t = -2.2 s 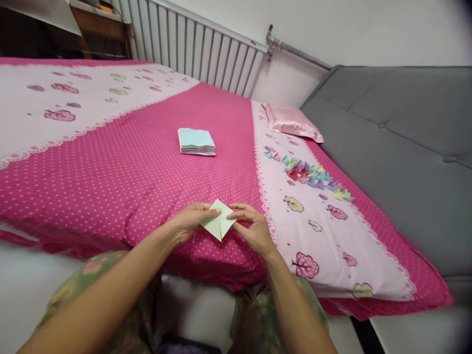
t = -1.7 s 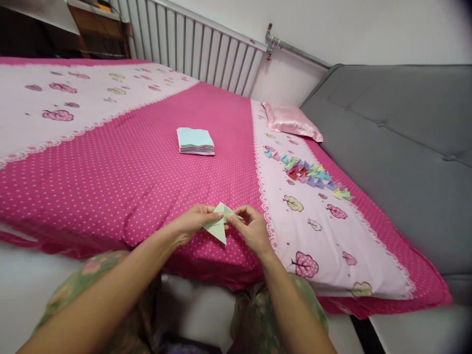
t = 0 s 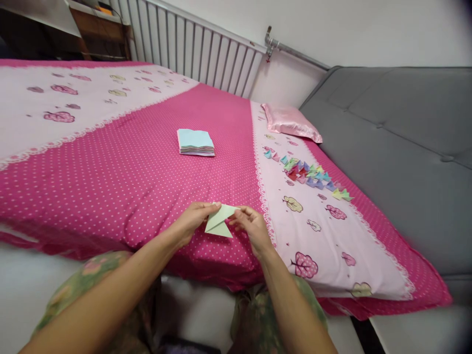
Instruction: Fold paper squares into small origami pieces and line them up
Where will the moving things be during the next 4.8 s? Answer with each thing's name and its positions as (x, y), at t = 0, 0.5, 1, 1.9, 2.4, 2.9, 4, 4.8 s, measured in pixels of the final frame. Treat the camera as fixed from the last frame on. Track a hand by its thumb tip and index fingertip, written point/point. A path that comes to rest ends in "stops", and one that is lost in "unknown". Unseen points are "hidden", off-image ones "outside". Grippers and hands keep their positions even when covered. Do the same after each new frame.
light green origami paper: (220, 220) (228, 212) (230, 213) (230, 216) (226, 211) stops
left hand: (224, 205)/(226, 216) (228, 210)/(225, 218) (232, 223)/(232, 223) (229, 218)/(232, 218) (229, 216)/(231, 213) (229, 217)/(229, 217) (228, 217)/(227, 218) (228, 217)/(232, 215)

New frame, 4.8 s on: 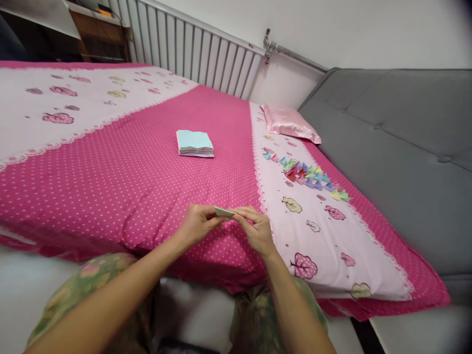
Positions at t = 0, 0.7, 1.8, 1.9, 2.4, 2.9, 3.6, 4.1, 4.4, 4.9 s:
light green origami paper: (224, 212) (224, 213) (223, 208) (224, 209) (231, 218) (233, 224) (233, 225) (236, 217) (233, 210) (225, 202)
left hand: (227, 218)/(231, 216) (229, 220)/(232, 219) (226, 214)/(223, 218) (227, 216)/(224, 219) (229, 222)/(225, 227) (231, 222)/(226, 229) (230, 220)/(225, 229) (230, 216)/(227, 224) (227, 211)/(223, 218) (218, 200)/(216, 207)
right hand: (235, 215)/(229, 210) (235, 216)/(233, 214) (241, 212)/(238, 210) (238, 214)/(237, 209) (234, 217)/(234, 217) (231, 218)/(231, 222) (244, 208)/(239, 218) (222, 226)/(223, 225) (225, 219)/(221, 221) (227, 219)/(226, 225)

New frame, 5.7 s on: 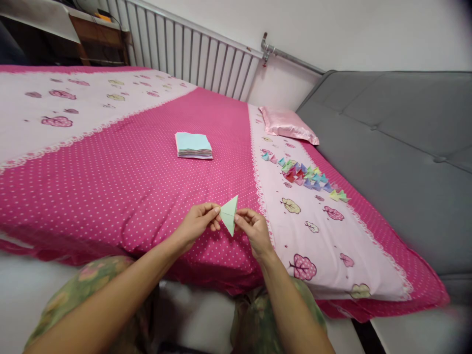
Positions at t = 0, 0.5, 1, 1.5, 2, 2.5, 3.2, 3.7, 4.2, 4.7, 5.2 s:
light green origami paper: (229, 214) (234, 228) (238, 222) (227, 225) (226, 214) (229, 220) (233, 224) (233, 224) (230, 216) (224, 230) (228, 223)
left hand: (223, 209)/(223, 218) (230, 218)/(229, 227) (238, 236)/(234, 210) (231, 222)/(237, 217) (224, 216)/(230, 205) (234, 228)/(233, 208) (236, 234)/(231, 236) (238, 234)/(231, 235) (235, 225)/(231, 227) (228, 216)/(227, 220) (229, 217)/(228, 220)
right hand: (234, 217)/(234, 214) (228, 225)/(225, 212) (239, 223)/(230, 210) (234, 223)/(223, 211) (230, 226)/(224, 205) (231, 217)/(232, 204) (237, 211)/(236, 219) (238, 210)/(236, 218) (233, 216)/(233, 220) (225, 225)/(226, 230) (220, 229)/(223, 234)

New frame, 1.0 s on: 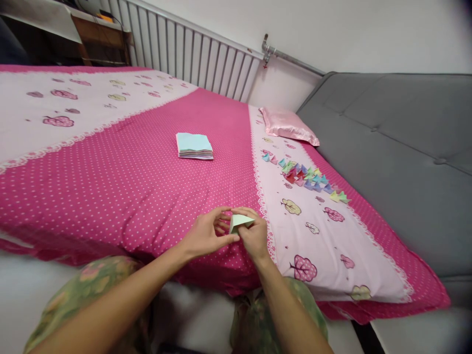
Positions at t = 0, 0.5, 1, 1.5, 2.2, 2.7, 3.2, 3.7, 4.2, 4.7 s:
light green origami paper: (238, 222) (228, 225) (226, 214) (229, 221) (234, 224) (234, 224) (231, 216) (224, 230) (229, 224) (229, 225)
left hand: (239, 236)/(234, 210) (232, 223)/(237, 218) (225, 216)/(231, 205) (235, 228)/(233, 209) (237, 235)/(232, 236) (238, 234)/(232, 236) (236, 226)/(232, 227) (228, 217)/(227, 220) (230, 217)/(228, 220) (231, 219)/(228, 224)
right hand: (240, 223)/(231, 211) (234, 223)/(223, 211) (231, 227)/(225, 205) (232, 217)/(233, 204) (238, 212)/(237, 219) (239, 211)/(236, 218) (234, 217)/(234, 220) (226, 226)/(227, 231) (221, 230)/(224, 235) (218, 235)/(221, 234)

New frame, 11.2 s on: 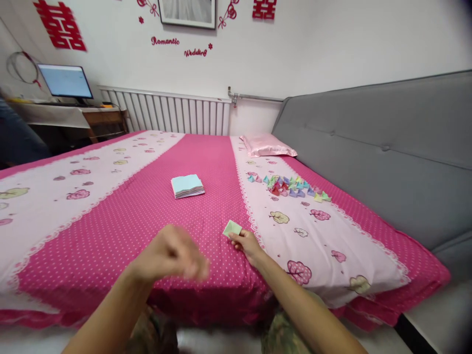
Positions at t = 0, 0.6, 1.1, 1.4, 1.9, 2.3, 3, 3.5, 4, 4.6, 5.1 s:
light green origami paper: (232, 230) (234, 224) (225, 230) (222, 229) (217, 232) (213, 233) (216, 237) (219, 234) (221, 233) (219, 235) (219, 237)
left hand: (203, 237)/(200, 235) (201, 218)/(215, 215) (224, 228)/(227, 231) (221, 225)/(223, 231) (218, 225)/(221, 231) (214, 227)/(216, 232) (216, 227)/(218, 238) (217, 230)/(224, 234) (221, 233)/(224, 239) (219, 230)/(221, 240) (219, 230)/(218, 244)
right hand: (229, 234)/(229, 234) (231, 228)/(230, 227) (220, 235)/(217, 234) (222, 232)/(222, 234) (223, 229)/(222, 234) (222, 240)/(216, 232) (223, 241)/(214, 236) (221, 235)/(218, 233) (222, 231)/(221, 231) (221, 233)/(222, 229) (221, 231)/(223, 234)

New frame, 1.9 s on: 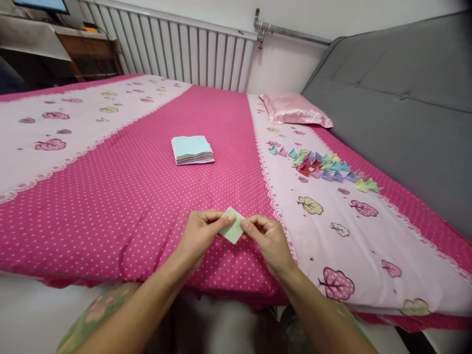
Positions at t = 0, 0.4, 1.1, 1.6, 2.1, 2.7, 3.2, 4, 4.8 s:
light green origami paper: (233, 225) (227, 225) (231, 232) (236, 228) (239, 227) (235, 229) (236, 234) (245, 230) (233, 225)
left hand: (235, 215)/(238, 223) (228, 215)/(230, 222) (231, 217)/(233, 234) (235, 224)/(244, 229) (241, 228)/(244, 237) (237, 223)/(237, 235) (238, 223)/(234, 243) (238, 226)/(238, 236) (236, 219)/(238, 228)
right hand: (242, 221)/(240, 228) (240, 238)/(232, 225) (240, 238)/(227, 231) (238, 230)/(235, 226) (241, 225)/(240, 223) (239, 226)/(239, 219) (240, 225)/(241, 227) (251, 217)/(249, 218) (239, 225)/(238, 218)

